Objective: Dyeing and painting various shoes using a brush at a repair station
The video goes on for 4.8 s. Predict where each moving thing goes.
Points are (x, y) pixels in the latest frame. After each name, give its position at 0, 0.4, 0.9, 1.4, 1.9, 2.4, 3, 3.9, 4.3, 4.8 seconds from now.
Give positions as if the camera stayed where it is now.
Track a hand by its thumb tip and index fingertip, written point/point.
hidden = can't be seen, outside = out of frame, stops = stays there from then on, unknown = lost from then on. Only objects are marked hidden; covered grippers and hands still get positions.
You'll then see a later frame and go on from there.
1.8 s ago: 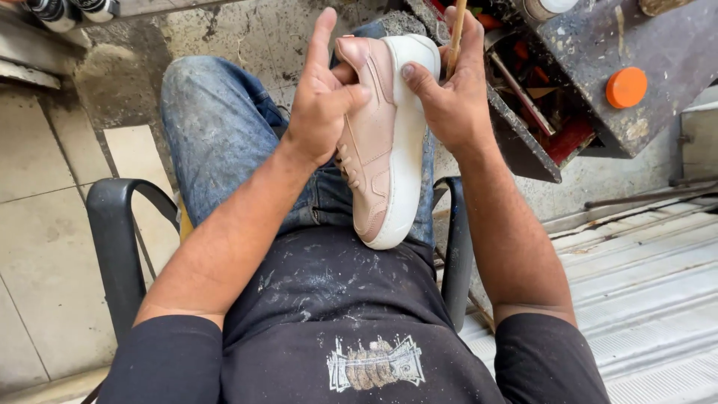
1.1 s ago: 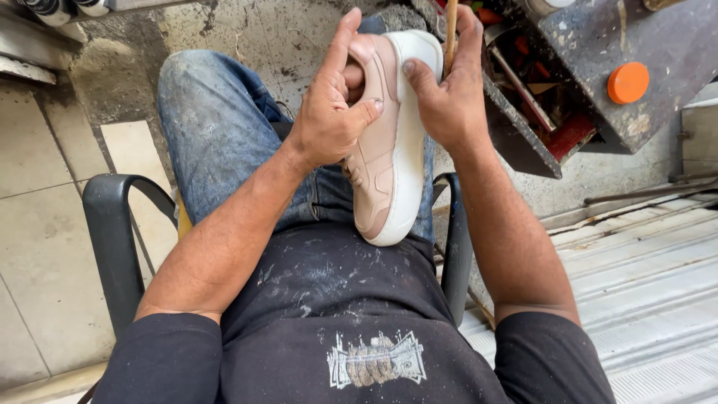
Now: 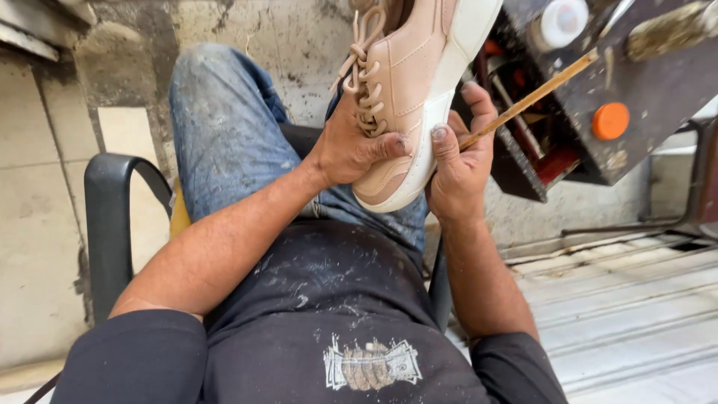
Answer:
pink sneaker with white sole: (417, 79) (386, 17) (397, 20) (402, 14) outside (178, 36) (228, 73) (313, 44) (411, 49) (406, 34)
long wooden-handled paintbrush: (518, 107) (596, 181) (456, 229) (397, 220) (401, 183) (373, 100) (351, 93) (516, 91) (697, 23) (680, 4)
left hand: (407, 143)/(400, 60) (371, 74)/(390, 26) (380, 67)/(386, 22) (405, 63)/(402, 5) (362, 28)/outside (151, 56)/(180, 32) (205, 94)/(229, 82) (324, 112)/(318, 61) (428, 111)/(370, 33) (424, 95)/(370, 26)
right hand: (440, 126)/(467, 91) (530, 160)/(489, 170) (402, 208)/(442, 190) (378, 183)/(427, 174) (381, 176)/(399, 184) (369, 90)/(387, 111) (366, 95)/(382, 110) (479, 107)/(470, 123) (621, 27)/(622, 18) (609, 9)/(617, 5)

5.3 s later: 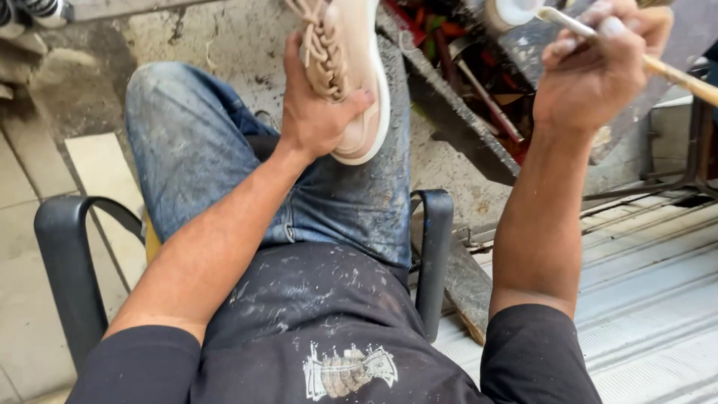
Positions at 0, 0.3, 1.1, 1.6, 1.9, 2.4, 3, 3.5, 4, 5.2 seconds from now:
pink sneaker with white sole: (346, 54) (348, 63) (367, 66) (368, 64) (371, 65) (377, 55) (376, 57) (372, 59) (353, 58) (332, 73)
long wooden-handled paintbrush: (639, 58) (549, 143) (479, 143) (463, 150) (458, 136) (491, 145) (460, 144) (456, 128) (524, 119) (414, 124)
left hand: (371, 96)/(302, 30) (372, 98)/(293, 29) (385, 93)/(320, 33) (384, 90)/(321, 32) (388, 94)/(320, 28) (387, 96)/(323, 24) (391, 95)/(325, 26) (390, 90)/(326, 23) (382, 93)/(306, 22) (367, 146)/(302, 40)
right hand: (600, 21)/(610, 31) (494, 119)/(500, 117) (404, 121)/(415, 122) (394, 125)/(402, 136) (392, 124)/(400, 133) (419, 130)/(428, 130) (397, 129)/(401, 137) (393, 124)/(395, 131) (451, 112)/(446, 117) (388, 153)/(384, 169)

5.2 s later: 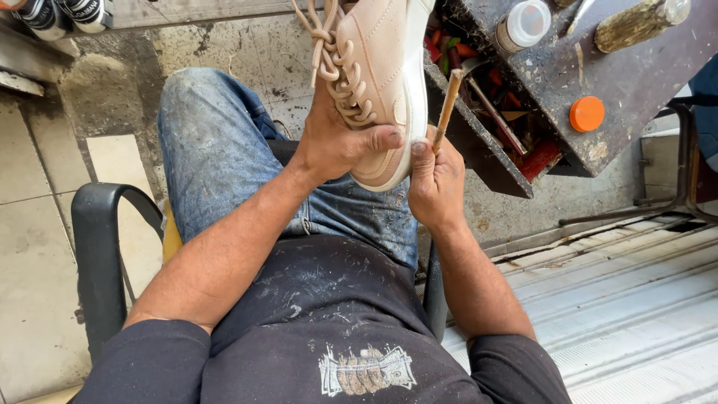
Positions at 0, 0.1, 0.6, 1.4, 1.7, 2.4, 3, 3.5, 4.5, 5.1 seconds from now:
pink sneaker with white sole: (376, 70) (375, 69) (367, 64) (380, 77) (385, 71) (370, 67) (372, 62) (365, 78) stops
long wooden-handled paintbrush: (444, 118) (451, 125) (466, 196) (409, 221) (403, 226) (445, 89) (548, 139) (464, 201) (469, 75) (418, 122)
left hand: (402, 134)/(351, 41) (403, 130)/(359, 45) (384, 102)/(355, 39) (390, 107)/(375, 46) (394, 102)/(370, 38) (395, 115)/(355, 40) (393, 106)/(341, 26) (378, 114)/(324, 51) (377, 118)/(344, 60) (393, 135)/(359, 80)
right hand: (420, 141)/(412, 160) (423, 144)/(411, 158) (415, 197)/(440, 138) (384, 183)/(419, 146) (388, 175)/(409, 161) (422, 114)/(405, 105) (490, 121)/(458, 146) (409, 196)/(405, 213) (443, 104)/(428, 104) (403, 130)/(404, 142)

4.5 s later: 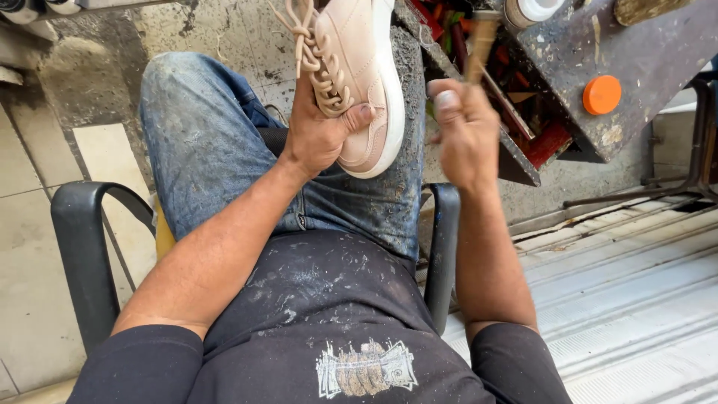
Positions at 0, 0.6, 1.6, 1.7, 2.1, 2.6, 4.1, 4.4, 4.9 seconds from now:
pink sneaker with white sole: (357, 67) (360, 72) (381, 63) (372, 66) (377, 57) (353, 49) (363, 75) stops
long wooden-handled paintbrush: (476, 62) (420, 115) (466, 156) (442, 175) (405, 163) (453, 88) hidden hidden hidden
left hand: (375, 112)/(337, 47) (392, 129)/(354, 69) (392, 100)/(383, 62) (387, 99)/(379, 63) (375, 98)/(367, 53) (372, 89)/(348, 37) (380, 138)/(331, 59) (383, 138)/(339, 61) (379, 138)/(337, 58)
right hand: (447, 95)/(430, 94) (403, 126)/(405, 137) (413, 151)/(431, 101) (401, 176)/(422, 91) (390, 163)/(392, 100) (421, 110)/(401, 107) (271, 249)/(234, 185) (221, 245)/(192, 197) (233, 303)/(223, 279)

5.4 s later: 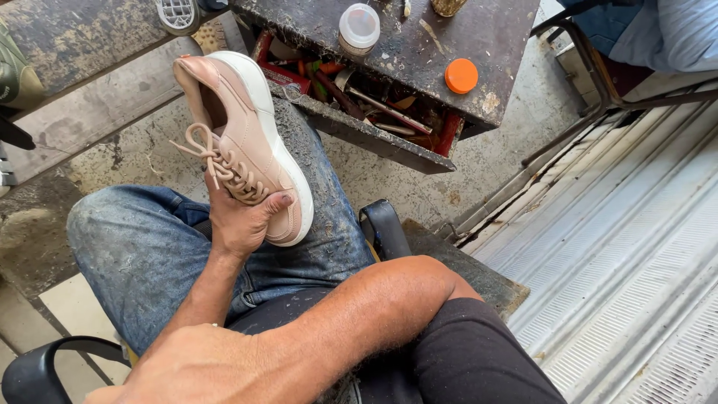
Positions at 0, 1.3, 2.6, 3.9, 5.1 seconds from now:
pink sneaker with white sole: (245, 148) (245, 152) (244, 152) (240, 166) (243, 166)
long wooden-handled paintbrush: hidden (339, 177) (321, 239) (371, 212) (363, 214)
left hand: (288, 195)/(222, 148) (286, 195)/(215, 143) (282, 195)/(233, 156) (273, 192)/(225, 180) (278, 197)/(227, 187)
right hand: outside (335, 182)/(343, 195) (324, 242)/(315, 229) (354, 186)/(353, 186) (343, 197)/(347, 190)

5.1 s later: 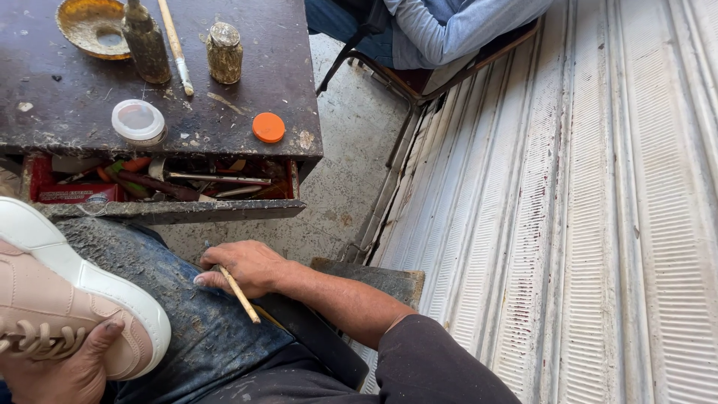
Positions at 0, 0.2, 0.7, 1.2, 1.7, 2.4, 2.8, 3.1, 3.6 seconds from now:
pink sneaker with white sole: (58, 305) (48, 296) outside outside outside outside outside outside outside
long wooden-handled paintbrush: (232, 285) (215, 278) (201, 307) (116, 338) (120, 320) (83, 374) (72, 387) (140, 300) (143, 308)
left hand: (124, 315)/(42, 339) (125, 314)/(34, 291) (59, 348)/outside outside outside outside (16, 333)/outside (3, 353)/outside (29, 329)/outside
right hand: (200, 280)/(207, 270) (176, 273)/(181, 266) (150, 312)/(154, 289) (30, 356)/(44, 316) (44, 332)/(59, 303) outside/(41, 359) outside/(26, 386) (78, 286)/(107, 252) (71, 310)/(91, 270)

